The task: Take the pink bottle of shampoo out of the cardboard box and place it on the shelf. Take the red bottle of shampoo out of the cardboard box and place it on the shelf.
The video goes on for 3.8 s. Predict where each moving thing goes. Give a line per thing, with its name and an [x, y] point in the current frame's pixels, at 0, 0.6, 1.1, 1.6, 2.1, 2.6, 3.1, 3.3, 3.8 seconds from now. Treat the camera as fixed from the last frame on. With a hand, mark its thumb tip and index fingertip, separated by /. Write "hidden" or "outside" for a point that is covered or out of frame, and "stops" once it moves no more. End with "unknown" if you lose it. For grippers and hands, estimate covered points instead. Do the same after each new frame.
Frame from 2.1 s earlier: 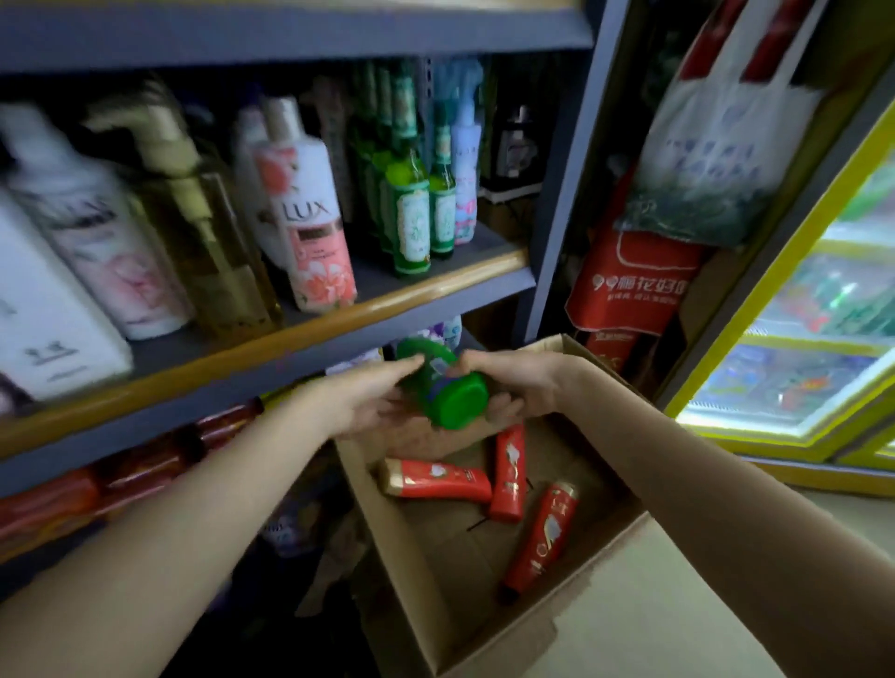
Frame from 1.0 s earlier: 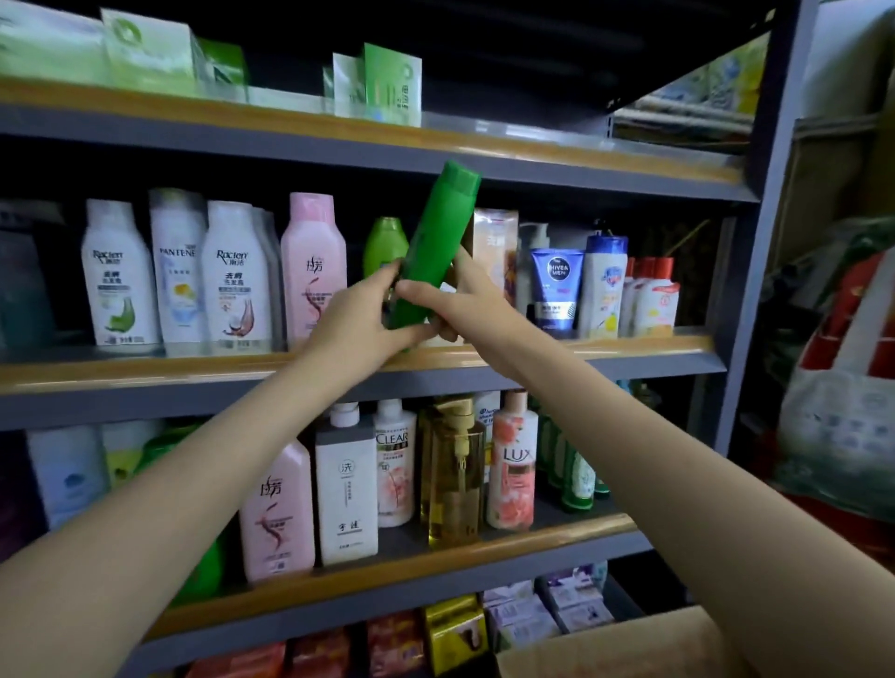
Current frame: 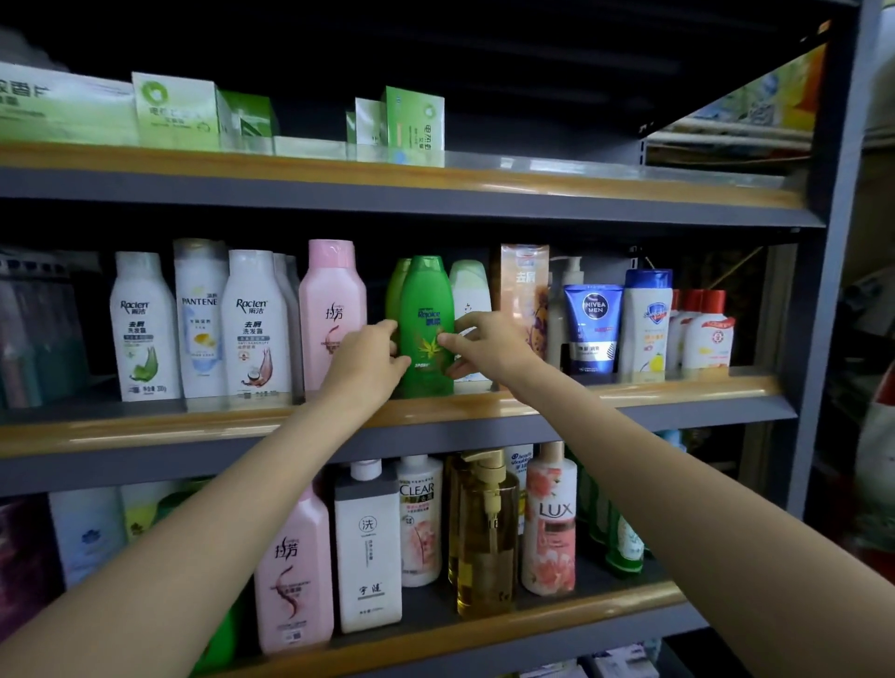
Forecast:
red shampoo bottle with gold cap: outside outside outside outside [610, 674] [476, 487] [306, 339] [114, 299] [25, 324]
left hand: [408, 357]/[395, 324] [481, 446]/[494, 419] outside outside [603, 608]/[604, 610] [496, 414]/[499, 421] [312, 329]/[296, 306] [90, 320]/[81, 296] outside
right hand: [438, 339]/[450, 332] [520, 361]/[508, 360] outside outside [616, 677]/[596, 669] [470, 507]/[475, 461] [284, 358]/[335, 312] [82, 334]/[157, 291] outside/[66, 318]

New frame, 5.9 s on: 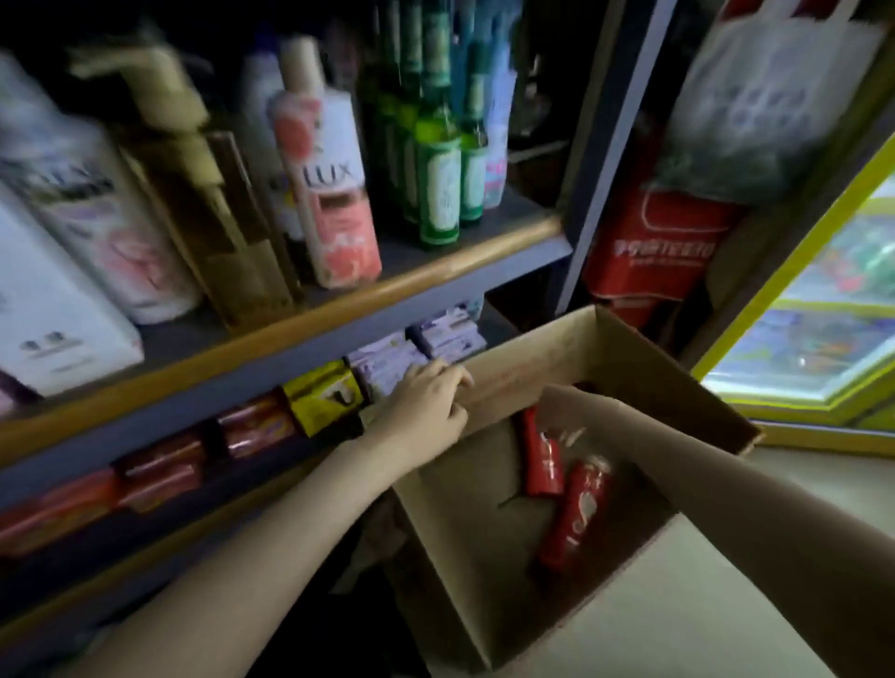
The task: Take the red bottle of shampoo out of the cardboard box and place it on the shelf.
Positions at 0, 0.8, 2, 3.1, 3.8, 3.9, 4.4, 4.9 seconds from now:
red shampoo bottle with gold cap: [541, 447] [492, 438] hidden hidden hidden hidden hidden hidden
red shampoo bottle with gold cap: [575, 513] [575, 513] [575, 513] [575, 513] [575, 513] [575, 513] [550, 516] [468, 378]
left hand: [459, 394]/[471, 373] [445, 405]/[446, 407] unknown
right hand: [537, 415]/[532, 405] [475, 408]/[472, 440] unknown

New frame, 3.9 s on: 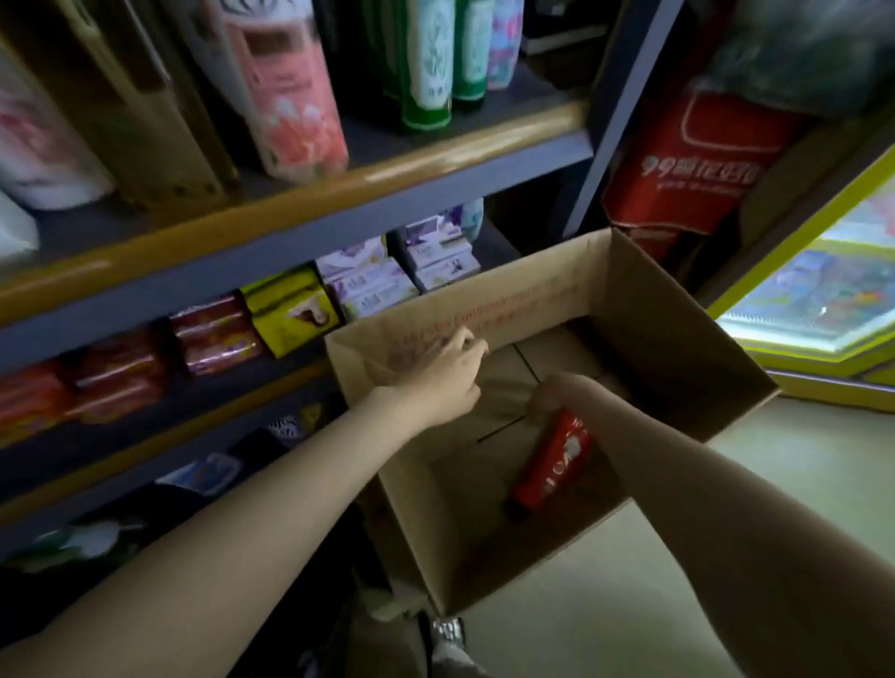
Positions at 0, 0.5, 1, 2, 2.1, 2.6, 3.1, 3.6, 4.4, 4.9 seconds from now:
red shampoo bottle with gold cap: [554, 459] [536, 449] [356, 357] hidden hidden hidden hidden hidden hidden hidden
left hand: [474, 375]/[486, 351] [478, 396]/[480, 370] [478, 323]/[457, 277] unknown
right hand: [526, 407]/[548, 397] [512, 408]/[536, 365] [362, 150]/[417, 159] unknown

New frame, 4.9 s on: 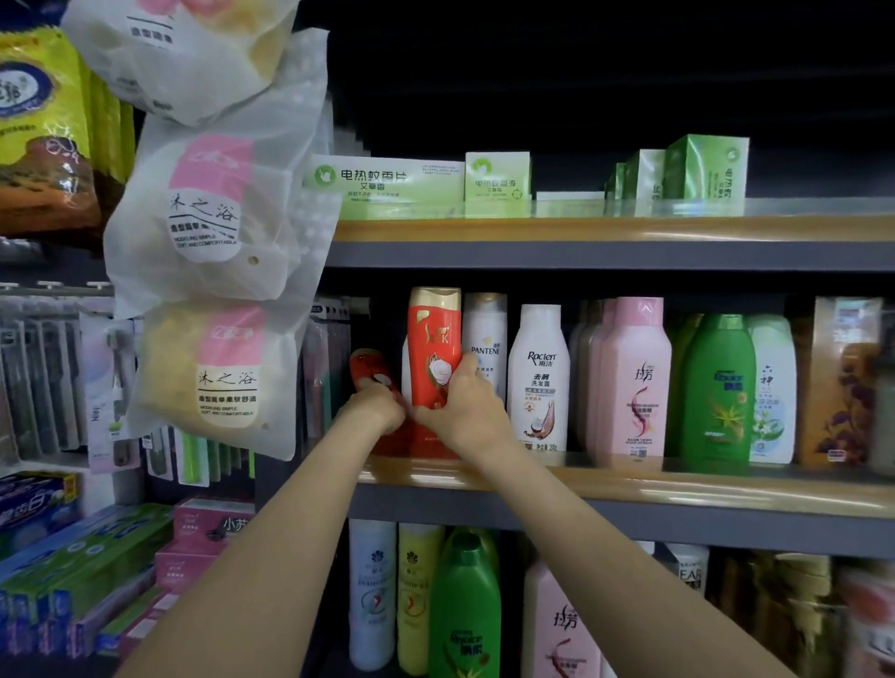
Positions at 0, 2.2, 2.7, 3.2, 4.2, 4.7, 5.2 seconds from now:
red shampoo bottle with gold cap: [337, 350] [337, 350] [356, 396] [369, 427] [391, 358] [383, 355] [374, 352]
red shampoo bottle with gold cap: [376, 389] hidden hidden hidden hidden hidden outside
red shampoo bottle with gold cap: [435, 370] [252, 653] [210, 581] [206, 593] [369, 623] [350, 640] [328, 659]
left hand: [403, 409]/[366, 385] [200, 598]/[254, 580] [175, 549]/[205, 545] [166, 561]/[204, 558] [339, 583]/[377, 580] unknown
right hand: [405, 405]/[451, 370] [287, 493]/[317, 523] [315, 432]/[347, 415] [328, 416]/[356, 395] [348, 391]/[385, 368] [334, 397]/[386, 372] [343, 392]/[391, 370]

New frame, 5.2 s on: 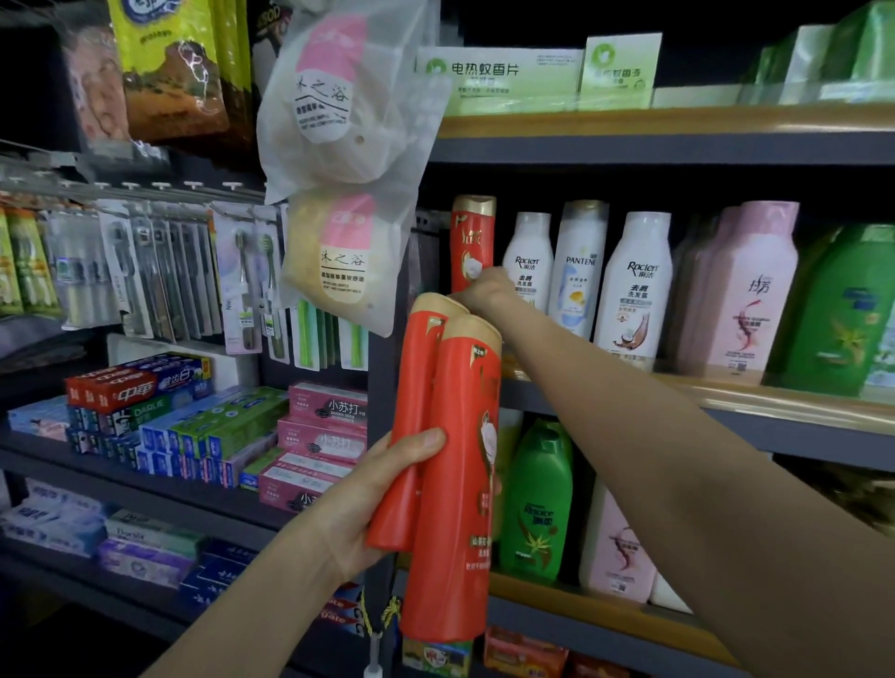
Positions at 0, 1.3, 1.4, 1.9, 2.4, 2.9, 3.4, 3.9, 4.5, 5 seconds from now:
red shampoo bottle with gold cap: [471, 259] [493, 234] stops
red shampoo bottle with gold cap: [413, 419] [501, 243] [507, 251] [482, 274] [472, 272] [472, 258] [467, 274] [466, 274] [484, 260] [499, 249]
red shampoo bottle with gold cap: [456, 475] [583, 278] [591, 278] [555, 276] [525, 271] [512, 278] [525, 248] [511, 274] [483, 274] [464, 274]
left hand: [438, 486]/[472, 439] [517, 254]/[503, 224] [521, 259]/[505, 228] [491, 272]/[475, 243] [477, 272]/[465, 232] [475, 285]/[456, 236] [470, 286]/[456, 262] [459, 233]/[468, 244] [455, 235]/[493, 255] [439, 211]/[482, 249]
right hand: [439, 296]/[481, 281] [541, 249]/[577, 222] [551, 251]/[584, 224] [513, 243]/[552, 229] [492, 234]/[511, 233] [494, 242]/[518, 232] [483, 241]/[530, 201] [477, 252]/[522, 226] [464, 301]/[474, 267] [432, 305]/[471, 252]

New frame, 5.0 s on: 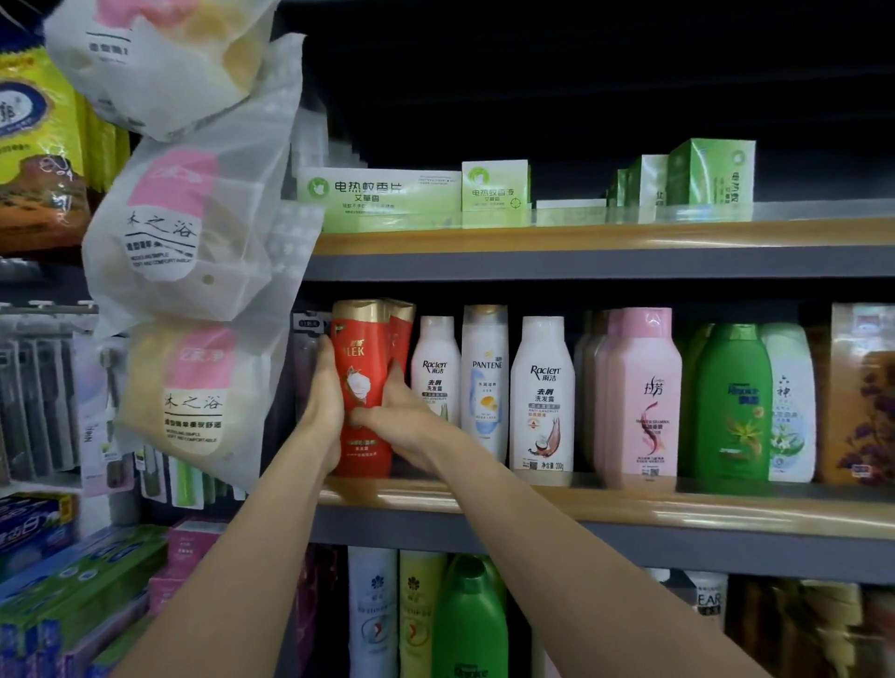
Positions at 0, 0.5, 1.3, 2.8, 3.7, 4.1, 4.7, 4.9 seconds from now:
red shampoo bottle with gold cap: [400, 356] [385, 362] hidden [368, 381] stops
white Racien bottle with green picture: [436, 377] [436, 377] [436, 377] [431, 387] [410, 393] stops
left hand: [326, 325]/[383, 357] [327, 338]/[383, 361] [339, 346]/[343, 360] [415, 458]/[408, 448] [425, 464]/[421, 443] [456, 466]/[453, 447] [446, 477]/[446, 460] [451, 480]/[450, 462]
right hand: [324, 428]/[376, 357] [316, 421]/[376, 353] [349, 441]/[371, 398] [421, 333]/[433, 306] [398, 334]/[417, 313] [474, 330]/[471, 296] [457, 332]/[471, 289] [448, 331]/[465, 302]

